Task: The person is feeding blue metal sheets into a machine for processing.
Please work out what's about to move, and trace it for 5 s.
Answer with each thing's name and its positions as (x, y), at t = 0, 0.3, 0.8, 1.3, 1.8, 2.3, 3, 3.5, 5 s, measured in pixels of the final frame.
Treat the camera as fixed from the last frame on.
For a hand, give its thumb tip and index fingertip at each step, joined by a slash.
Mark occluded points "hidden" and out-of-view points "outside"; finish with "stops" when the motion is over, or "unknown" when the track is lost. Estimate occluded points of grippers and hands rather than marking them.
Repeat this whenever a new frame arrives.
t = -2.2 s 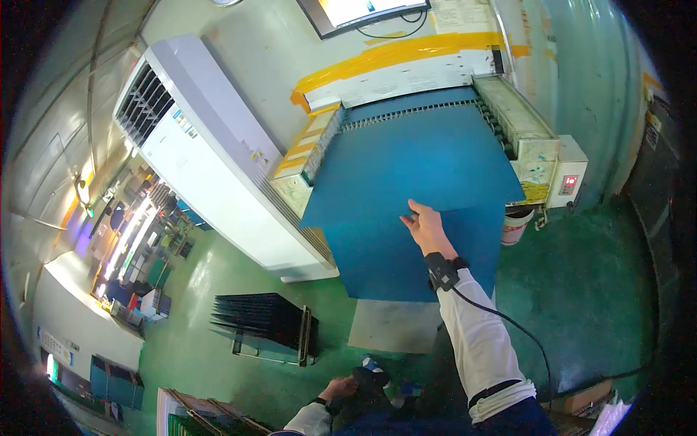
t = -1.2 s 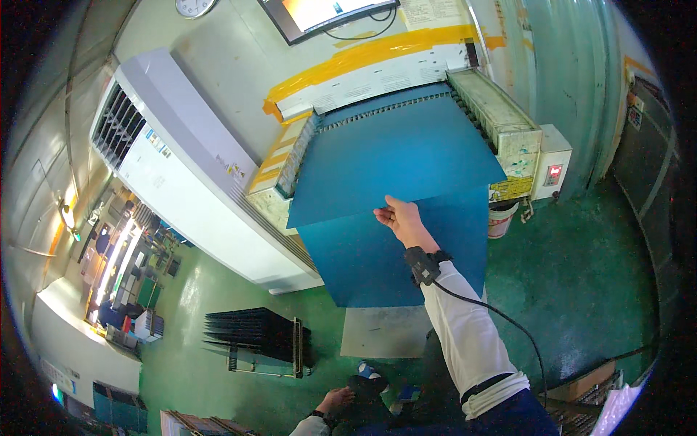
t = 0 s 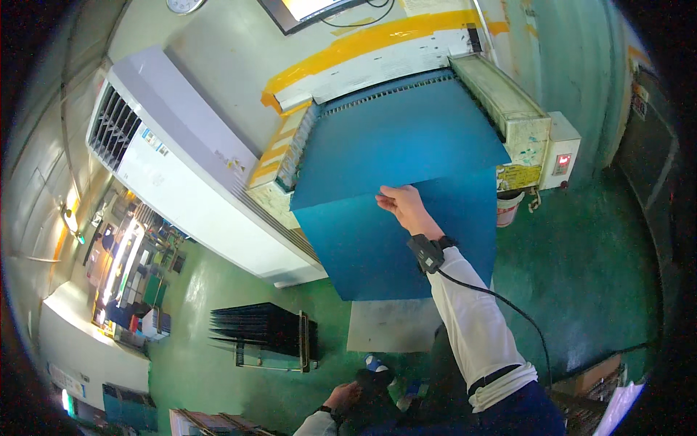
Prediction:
blue metal sheet: (396, 137) (405, 125) stops
blue metal sheet: (394, 244) (394, 244) (394, 244) (394, 244) (394, 244) (394, 244) (394, 244) (411, 243) (405, 247)
right hand: (384, 188)/(386, 189) (401, 187)/(404, 184) (460, 178)/(462, 168) (489, 182)/(495, 169) (489, 182)/(496, 169) (489, 178)/(494, 170) (490, 167)/(496, 175) stops

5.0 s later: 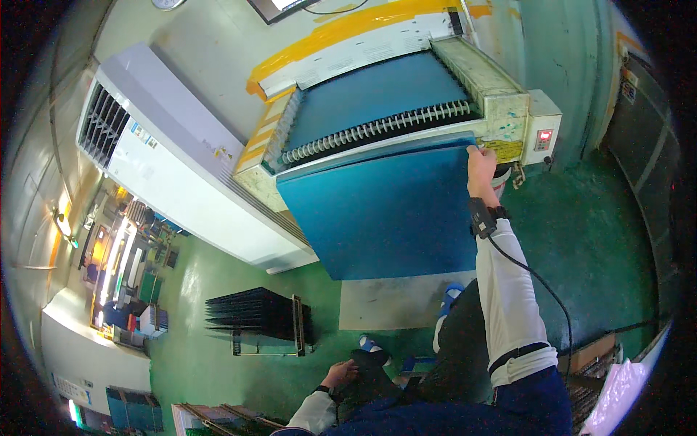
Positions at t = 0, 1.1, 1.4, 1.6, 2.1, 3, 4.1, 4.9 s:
blue metal sheet: (387, 217) (386, 219) (385, 226) (388, 232) (376, 255) stops
left hand: (350, 360)/(353, 364) (350, 361)/(353, 364) (352, 359)/(357, 364) (351, 359)/(356, 362) (350, 358)/(357, 361) (364, 361)/(367, 366) stops
right hand: (473, 147)/(478, 155) (471, 147)/(472, 150) (457, 155)/(466, 158) (417, 185)/(426, 179) (360, 231)/(360, 224) stops

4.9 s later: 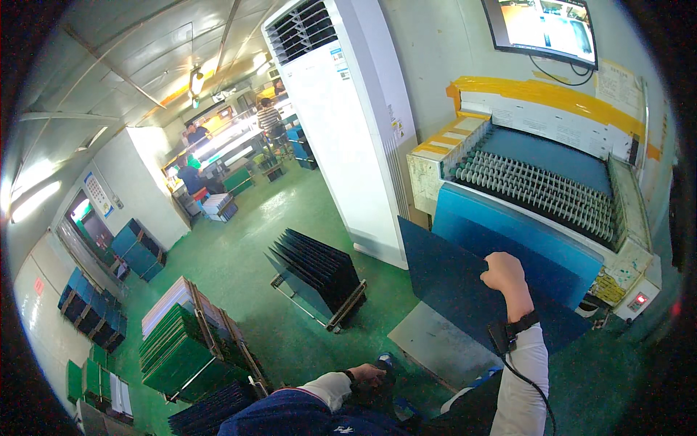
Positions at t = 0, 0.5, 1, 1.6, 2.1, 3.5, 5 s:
blue metal sheet: (478, 300) (477, 300) (480, 300) (480, 301) (453, 248) (538, 188) (551, 200)
right hand: (487, 275)/(490, 267) (488, 274)/(489, 268) (489, 276)/(491, 268) (488, 276)/(491, 268) (492, 250)/(502, 233) (538, 227)/(537, 227) (528, 236)/(525, 240)

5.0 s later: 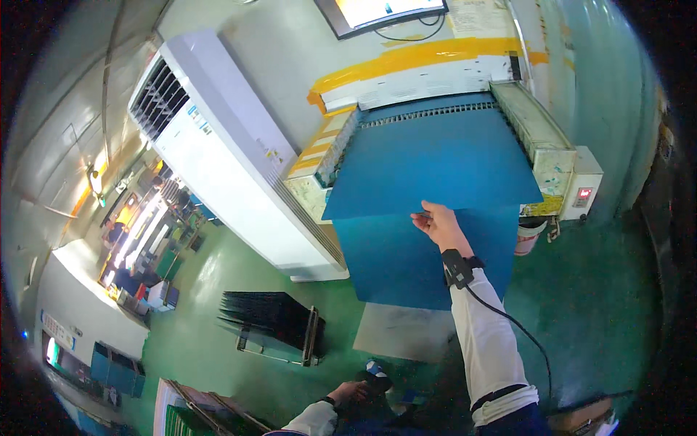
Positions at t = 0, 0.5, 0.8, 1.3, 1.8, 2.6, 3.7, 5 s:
blue metal sheet: (432, 158) (442, 150) (443, 147) (443, 146) (463, 140) stops
right hand: (425, 202)/(426, 207) (421, 199)/(421, 204) (423, 198)/(423, 202) (422, 199)/(419, 203) (432, 202)/(433, 199) (511, 200)/(518, 194) (513, 192)/(522, 198) (518, 195)/(524, 202)

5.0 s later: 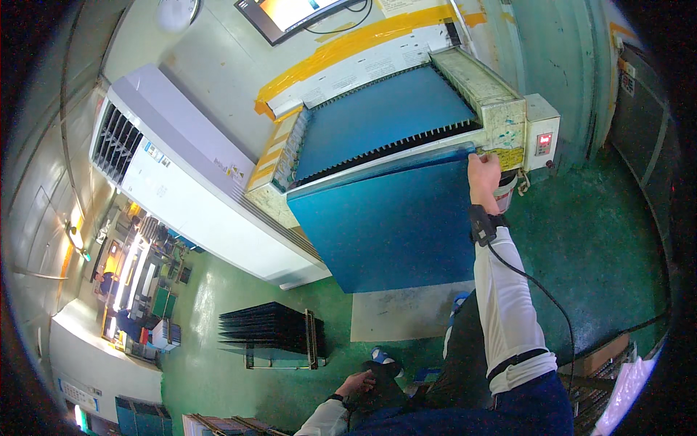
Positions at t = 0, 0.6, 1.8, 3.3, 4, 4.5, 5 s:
blue metal sheet: (392, 229) (391, 232) (387, 263) stops
right hand: (475, 156)/(483, 161) (454, 163)/(470, 162) (358, 251)/(358, 249) stops

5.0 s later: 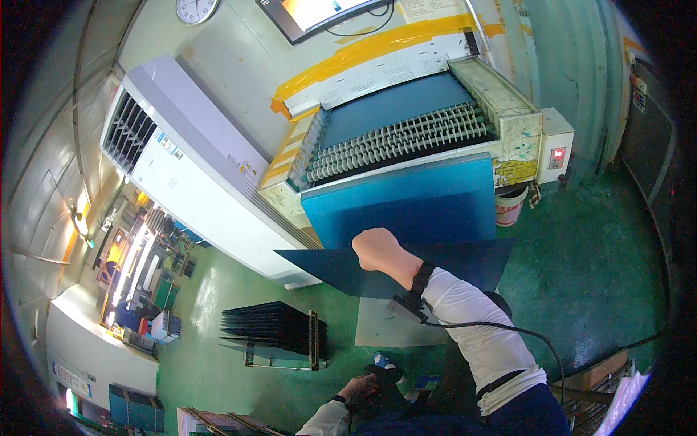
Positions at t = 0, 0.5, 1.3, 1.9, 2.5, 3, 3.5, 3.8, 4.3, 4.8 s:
blue metal sheet: (396, 269) (396, 270) (397, 270) (341, 236) (347, 133) (406, 138) (401, 150) (402, 153) (399, 155) (405, 152)
right hand: (369, 255)/(369, 253) (369, 256)/(369, 254) (369, 255)/(370, 254) (357, 216)/(364, 205) (403, 157)/(400, 150) (403, 175)/(411, 177) (397, 183)/(408, 185) (399, 189)/(404, 191) (396, 195)/(399, 199) (398, 196)/(401, 199)

